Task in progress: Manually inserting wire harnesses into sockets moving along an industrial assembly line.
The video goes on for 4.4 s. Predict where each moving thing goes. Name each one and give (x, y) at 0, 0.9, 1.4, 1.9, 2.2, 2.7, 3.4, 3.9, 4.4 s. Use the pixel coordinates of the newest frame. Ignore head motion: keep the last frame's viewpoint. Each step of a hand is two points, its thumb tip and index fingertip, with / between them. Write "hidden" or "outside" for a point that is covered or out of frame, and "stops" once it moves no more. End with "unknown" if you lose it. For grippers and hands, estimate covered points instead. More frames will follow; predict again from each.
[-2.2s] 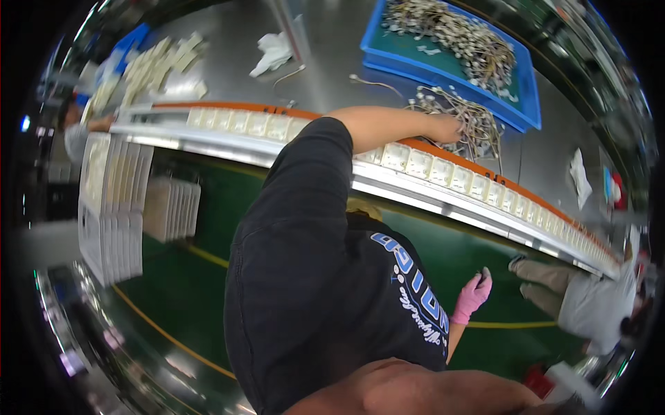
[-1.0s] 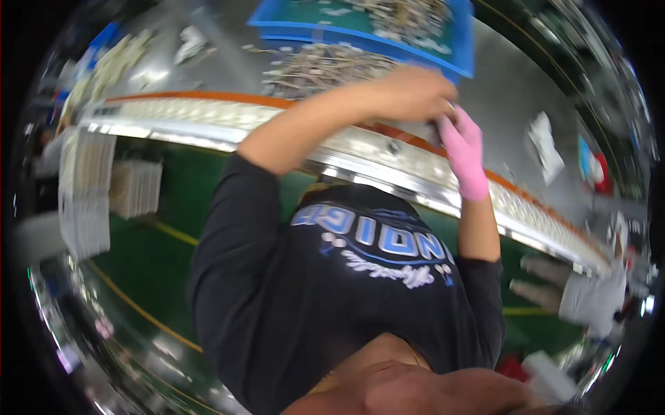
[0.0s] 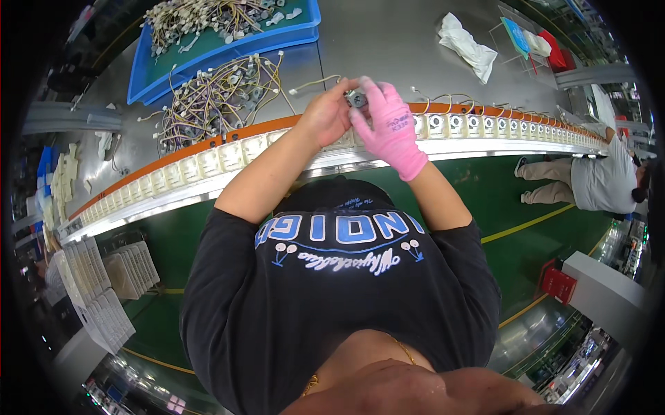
wire harness with round gray motor: (349, 95) (398, 107) (426, 118) (432, 99) (407, 110) (402, 115) (403, 117) (396, 120) (389, 120)
left hand: (345, 77)/(369, 81) (381, 119)/(369, 121) (372, 127)/(371, 120) (374, 125)/(378, 112) (376, 123)/(376, 114) (379, 123)/(377, 115) stops
right hand: (358, 107)/(364, 81) (391, 128)/(388, 114) (388, 134)/(381, 121) (400, 118)/(396, 99) (396, 121)/(380, 101) (400, 124)/(391, 112) (399, 118)/(397, 108) (395, 119)/(391, 113) (402, 118)/(403, 113)

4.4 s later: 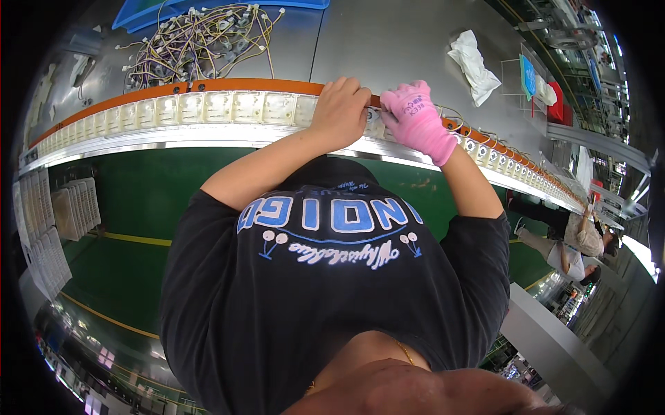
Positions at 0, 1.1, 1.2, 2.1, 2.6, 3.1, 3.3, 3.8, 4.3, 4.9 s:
wire harness with round gray motor: (374, 114) (460, 158) stops
wire harness with round gray motor: hidden (254, 38) (256, 24) (330, 47) (345, 76) (322, 92) (331, 93) (338, 89) (337, 102) (327, 98)
left hand: (361, 110)/(365, 102) (251, 45)/(249, 48) (258, 29)/(255, 32) (315, 27)/(326, 33) (332, 64)/(323, 75) (317, 104)/(323, 93) (317, 108)/(323, 96) (314, 107)/(320, 94) (319, 101)/(318, 94) (319, 100)/(317, 95)
right hand: (384, 113)/(388, 108) (360, 83)/(362, 79) (358, 84)/(360, 78) (347, 43)/(362, 29) (342, 90)/(351, 78) (330, 118)/(338, 112) (323, 121)/(331, 115) (323, 128)/(328, 119) (337, 114)/(341, 104) (331, 109)/(334, 103)

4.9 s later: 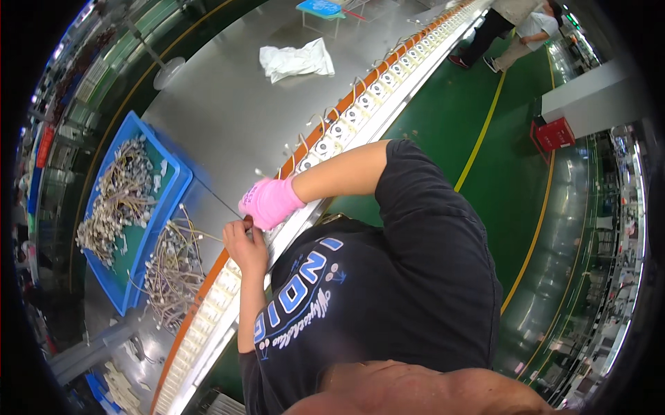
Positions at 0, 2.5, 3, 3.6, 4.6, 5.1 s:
wire harness with round gray motor: (250, 228) (294, 183) (294, 183) (294, 183) (294, 183) hidden
wire harness with round gray motor: hidden (187, 222) (212, 225) (237, 260) (245, 247) (246, 241)
left hand: (255, 227)/(250, 227) (204, 219)/(186, 211) (205, 211)/(218, 194) (247, 246)/(241, 245) (244, 245)/(237, 240) (248, 240)/(241, 240)
right hand: (263, 225)/(262, 217) (181, 205)/(191, 213) (219, 223)/(215, 207) (263, 244)/(258, 235) (249, 240)/(231, 238) (262, 233)/(254, 225)

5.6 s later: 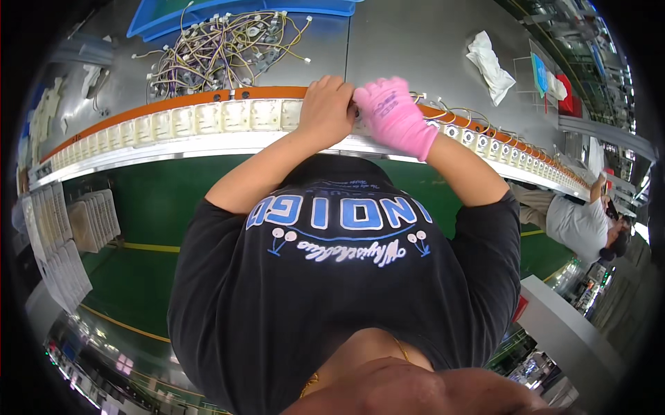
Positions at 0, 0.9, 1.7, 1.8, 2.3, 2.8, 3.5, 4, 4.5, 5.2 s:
wire harness with round gray motor: hidden hidden (182, 5) outside (314, 35) (324, 44) (312, 97) (314, 98) (311, 106) (308, 104)
left hand: (351, 107)/(350, 99) (353, 110)/(356, 101) outside outside (299, 41)/(292, 44) (316, 38)/(336, 48) (302, 108)/(302, 101) (304, 109)/(305, 96) (302, 105)/(305, 94) (308, 104)/(303, 99)
right hand: (364, 112)/(365, 102) (373, 107)/(374, 102) (358, 89)/(362, 82) (347, 84)/(349, 69) (332, 41)/(334, 27) (315, 78)/(325, 66) (322, 121)/(318, 110) (310, 125)/(318, 115) (315, 106)/(315, 92) (332, 114)/(328, 101)

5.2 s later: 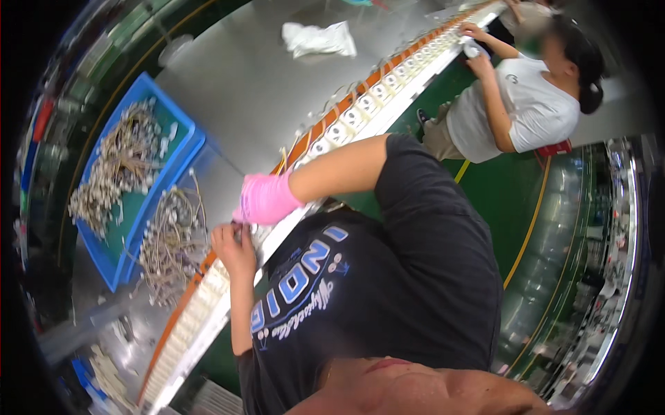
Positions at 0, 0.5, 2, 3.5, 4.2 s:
wire harness with round gray motor: (243, 228) (268, 207) (289, 187) stops
wire harness with round gray motor: hidden hidden hidden (201, 232) (228, 239)
left hand: (246, 225)/(239, 226) (254, 219)/(248, 220) (257, 218)/(250, 216) (187, 215)/(202, 204) (234, 246)/(228, 238)
right hand: (263, 216)/(253, 211) (261, 208)/(257, 199) (254, 198)/(251, 192) (207, 243)/(207, 226) (251, 241)/(248, 233)

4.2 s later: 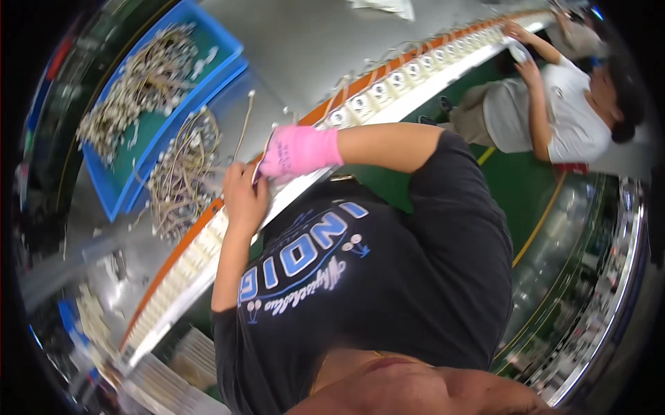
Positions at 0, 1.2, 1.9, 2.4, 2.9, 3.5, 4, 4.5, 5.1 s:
wire harness with round gray motor: (243, 130) (243, 130) (243, 130) (243, 130) (243, 130) (246, 140) (208, 158) (205, 155) (237, 163)
left hand: (263, 179)/(259, 169) (261, 175)/(255, 169) (267, 169)/(260, 168) (275, 163)/(269, 161) (278, 168)/(272, 159) (265, 167)/(262, 160) (223, 161)/(184, 153) (207, 151)/(227, 154) (233, 165)/(232, 172)
right hand: (284, 175)/(282, 166) (273, 171)/(262, 164) (282, 167)/(277, 156) (286, 156)/(279, 151) (291, 154)/(289, 145) (259, 118)/(250, 116) (209, 150)/(202, 152) (204, 106)/(195, 97) (248, 175)/(238, 159)

